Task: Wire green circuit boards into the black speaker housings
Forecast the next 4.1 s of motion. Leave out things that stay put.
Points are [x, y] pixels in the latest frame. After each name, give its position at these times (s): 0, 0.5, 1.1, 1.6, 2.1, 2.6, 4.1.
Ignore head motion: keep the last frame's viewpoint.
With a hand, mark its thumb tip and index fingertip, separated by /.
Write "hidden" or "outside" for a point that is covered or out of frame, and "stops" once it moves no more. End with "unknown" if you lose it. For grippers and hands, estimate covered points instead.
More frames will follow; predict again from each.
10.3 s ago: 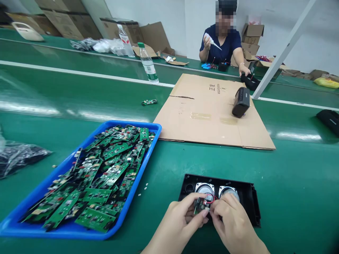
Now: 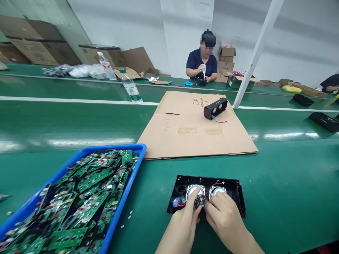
left hand: [199, 205]/[201, 187] [196, 207]/[207, 199] [199, 208]/[203, 195] [198, 207]/[202, 191] [197, 208]/[202, 192] [195, 205]/[199, 190] [196, 205]/[202, 189]
right hand: [208, 204]/[208, 217] [208, 204]/[202, 196] [229, 179]/[225, 181] [220, 183]/[217, 184] [209, 186]/[208, 193] [208, 193]/[208, 188] [209, 198]/[209, 210]

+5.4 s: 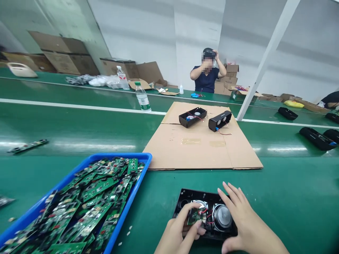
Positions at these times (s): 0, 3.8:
left hand: [199, 219]/[202, 208] [137, 252]/[147, 222]
right hand: [220, 251]/[215, 191] [178, 237]/[175, 238]

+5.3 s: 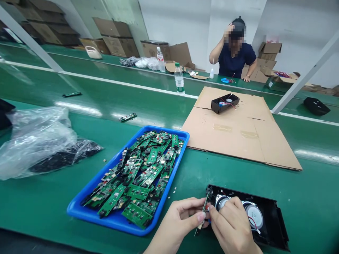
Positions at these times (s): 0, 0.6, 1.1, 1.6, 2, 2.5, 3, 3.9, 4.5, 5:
black speaker housing: [245, 215] [243, 217] [238, 205] [239, 202] [239, 202] [239, 202] [239, 202] [239, 202] [239, 207] [238, 202]
green circuit board: [202, 214] [203, 216] [201, 219] [215, 211] [224, 206] [227, 205] [228, 205] [228, 213] [229, 217] [228, 210]
left hand: [209, 215]/[209, 204] [204, 212]/[208, 204] [204, 222]/[203, 205] unknown
right hand: [214, 211]/[208, 208] [227, 246]/[227, 196] [231, 216]/[235, 190] [252, 215]/[242, 217] [246, 208]/[239, 211] [240, 208]/[234, 214] [241, 209]/[235, 213] [235, 209]/[230, 207] [228, 178]/[227, 177] [249, 201]/[245, 202]

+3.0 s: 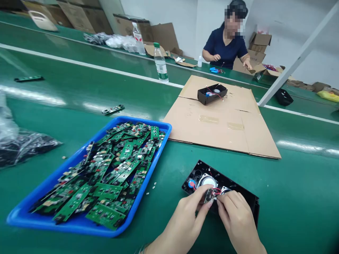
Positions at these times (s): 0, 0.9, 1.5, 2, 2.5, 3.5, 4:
green circuit board: [208, 196] [208, 204] [208, 208] [209, 201] [212, 195] [217, 198] [217, 198]
left hand: [208, 201]/[216, 191] [204, 206]/[215, 201] [208, 215]/[216, 204] [209, 204]/[213, 194] [213, 200]/[215, 189] [210, 205]/[221, 190] [212, 200]/[226, 191]
right hand: [221, 199]/[216, 204] [215, 200]/[211, 198] [212, 169]/[211, 169] [229, 191]/[225, 191] [227, 203]/[216, 202] [227, 198]/[218, 203] [227, 195]/[224, 197]

